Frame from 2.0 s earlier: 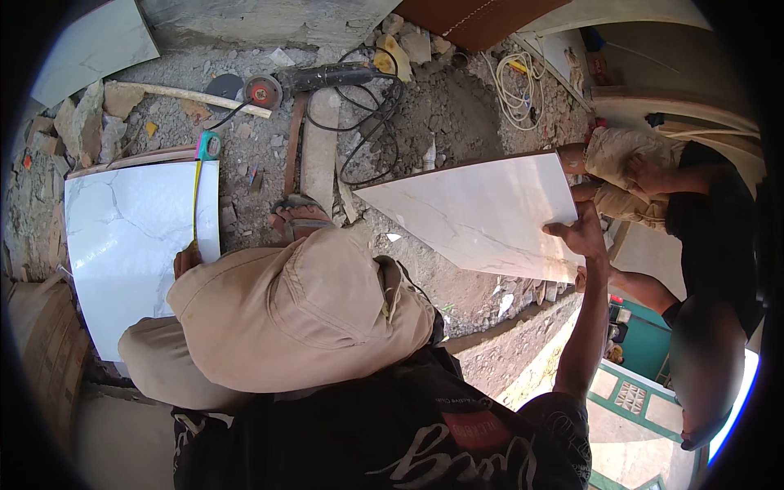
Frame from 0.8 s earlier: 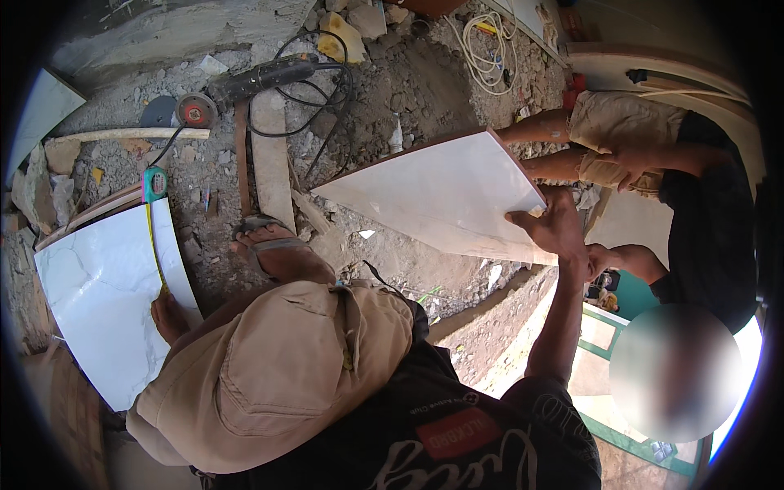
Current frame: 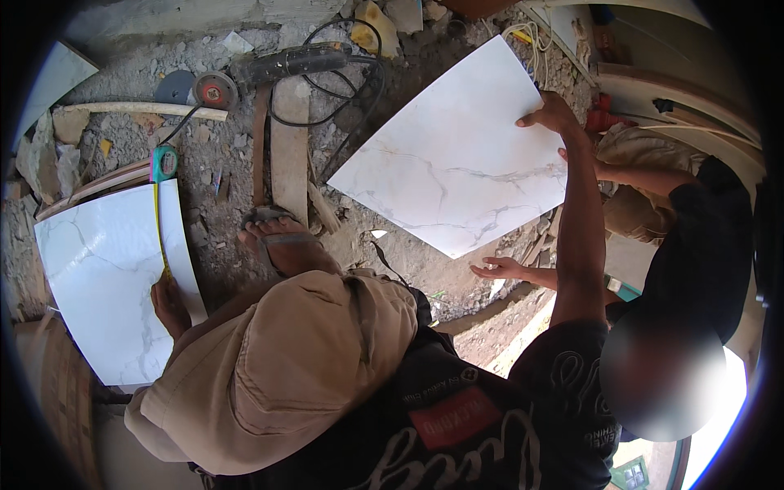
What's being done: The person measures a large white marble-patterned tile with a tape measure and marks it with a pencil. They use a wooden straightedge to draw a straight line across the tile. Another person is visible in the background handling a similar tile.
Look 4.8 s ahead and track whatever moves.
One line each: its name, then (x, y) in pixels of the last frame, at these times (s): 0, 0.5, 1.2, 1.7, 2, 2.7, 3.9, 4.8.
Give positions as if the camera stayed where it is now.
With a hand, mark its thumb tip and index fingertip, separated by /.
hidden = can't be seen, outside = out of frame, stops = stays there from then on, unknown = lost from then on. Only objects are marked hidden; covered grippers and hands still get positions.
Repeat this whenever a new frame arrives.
large white marble-patterned tile: (456, 153) (451, 150) (534, 210) stops
left hand: (173, 283)/(167, 274) (174, 282)/(169, 273) (177, 266)/(172, 255) (177, 249)/(173, 237) (174, 248)/(170, 236) (167, 256)/(163, 242) (167, 233)/(164, 217) (188, 249)/(179, 241)
right hand: (524, 127)/(526, 96) (513, 108)/(519, 78) (525, 99)/(535, 85) (408, 246)/(386, 212) (388, 257)/(366, 229) (361, 265)/(351, 236) (250, 163)/(234, 151) (168, 138)/(157, 142)

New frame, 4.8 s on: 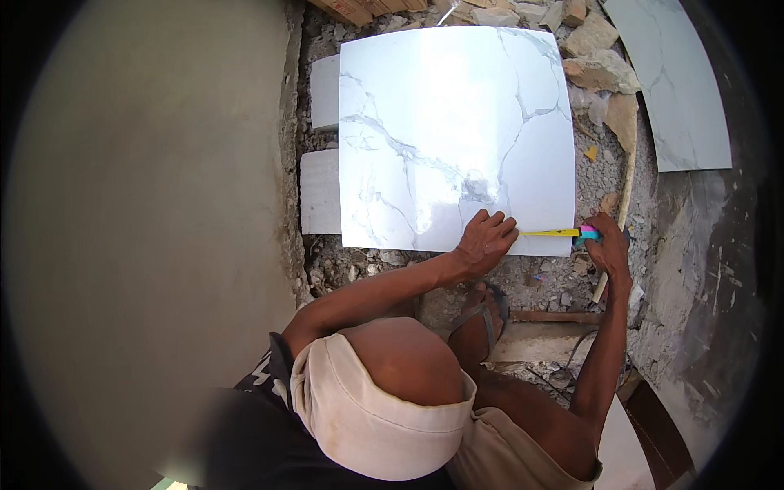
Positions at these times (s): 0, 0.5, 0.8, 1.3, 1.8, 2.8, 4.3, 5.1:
teal tape measure with yellow blade: (589, 234) (586, 263) (580, 253) (595, 254) (583, 249) (566, 237) (575, 242) (578, 248)
left hand: (499, 242)/(509, 234) (364, 230)/(365, 226) (355, 229)/(359, 224) (406, 232)/(410, 221) (507, 228)/(510, 224) (502, 218)/(504, 213) (507, 218)/(508, 213) (511, 221)/(514, 216)
right hand: (594, 238)/(591, 222) (594, 258)/(590, 256) (586, 244)/(583, 247) (597, 239)/(595, 240) (587, 237)/(583, 236) (519, 254)/(532, 231) (548, 227)/(540, 227) (559, 243)/(565, 232)

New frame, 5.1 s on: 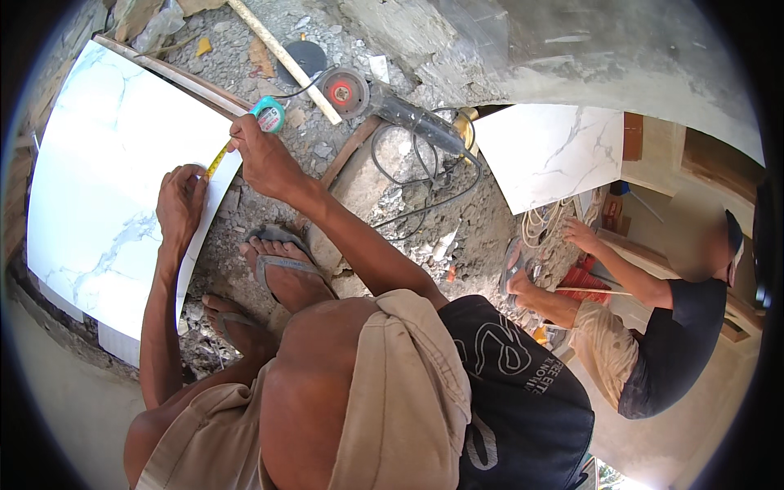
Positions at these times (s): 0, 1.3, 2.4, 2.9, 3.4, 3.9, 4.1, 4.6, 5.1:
short dark pencil: hidden (276, 147) (238, 133) (242, 128) (248, 155) (244, 153) stops
left hand: (200, 181)/(199, 174) (214, 176)/(213, 172) (221, 176)/(220, 162) (225, 156)/(228, 157) (223, 155)/(226, 153) stops
right hand: (239, 142)/(233, 128) (276, 149)/(276, 144) (240, 132)/(240, 130) (241, 133)/(241, 131) (250, 157)/(246, 155) stops

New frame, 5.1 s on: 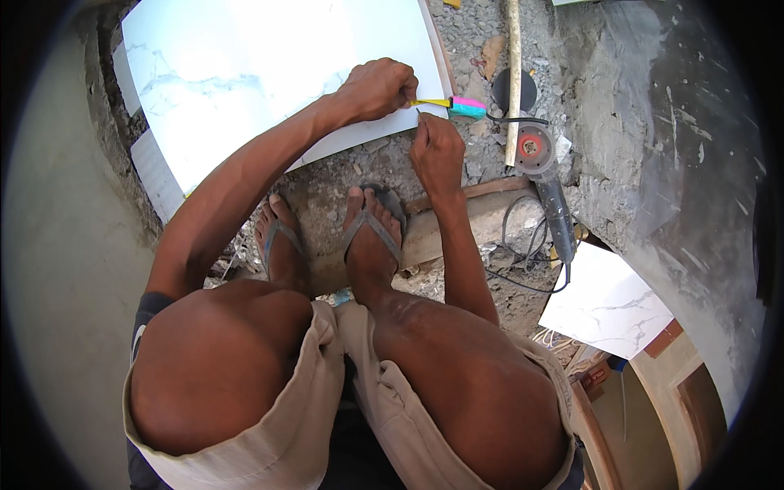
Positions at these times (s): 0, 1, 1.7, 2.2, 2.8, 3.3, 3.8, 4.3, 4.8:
teal tape measure with yellow blade: (468, 107) (467, 106) (468, 107) (468, 107) (466, 107) (463, 107) (475, 98) outside outside
short dark pencil: (421, 115) (421, 114) (422, 113) (422, 115) hidden hidden hidden outside outside
left hand: (401, 101)/(404, 100) (402, 100)/(406, 98) (404, 100)/(405, 99) (403, 101)/(406, 97) (402, 102)/(401, 102) (388, 119)/(398, 105) (366, 113)/(378, 97) outside outside
right hand: (424, 122)/(422, 125) (425, 122)/(422, 126) (424, 124)/(421, 127) (422, 124)/(422, 127) (470, 133)/(469, 126) (474, 132)/(467, 129) (487, 129)/(475, 121) outside outside

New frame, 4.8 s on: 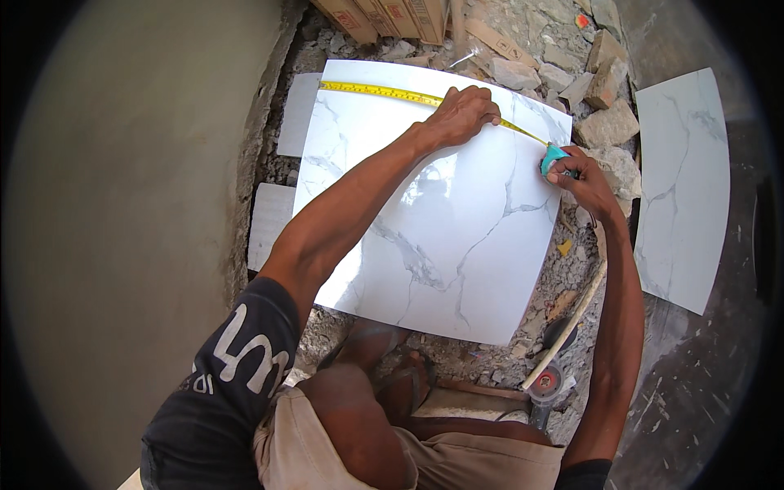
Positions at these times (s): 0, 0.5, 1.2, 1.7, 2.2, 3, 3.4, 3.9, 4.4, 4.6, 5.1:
teal tape measure with yellow blade: (556, 162) (580, 162) stops
short dark pencil: (568, 174) (588, 173) (598, 164) (554, 151) stops
left hand: (494, 120)/(494, 123) (509, 118)/(510, 116) (530, 126)/(532, 123) (536, 128)/(542, 125) stops
right hand: (551, 180)/(554, 175) (574, 178)/(577, 174) (591, 162)/(594, 159) (553, 151)/(551, 150) (549, 148)/(547, 152) stops

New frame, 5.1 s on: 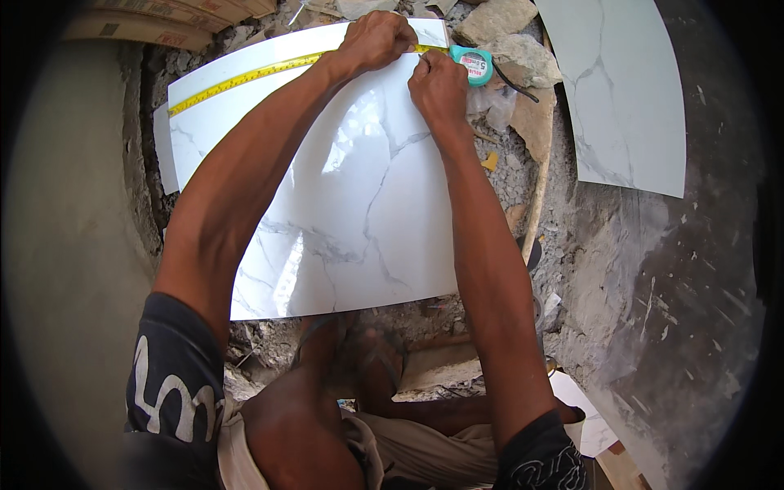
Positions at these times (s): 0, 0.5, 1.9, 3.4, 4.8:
teal tape measure with yellow blade: (472, 66) (470, 66) (493, 37) (437, 293) (457, 342)
narrow cut piece of marble-patterned tile: (620, 91) (620, 91) (620, 91) (620, 91) (574, 30)
left hand: (408, 45)/(409, 40) (408, 45)/(409, 40) (395, 21)/(398, 14) (400, 343)/(401, 324) (353, 381)/(360, 356)
right hand: (421, 62)/(422, 67) (421, 61)/(421, 67) (477, 23)/(471, 25) (421, 308)/(423, 306) (582, 67)/(590, 77)

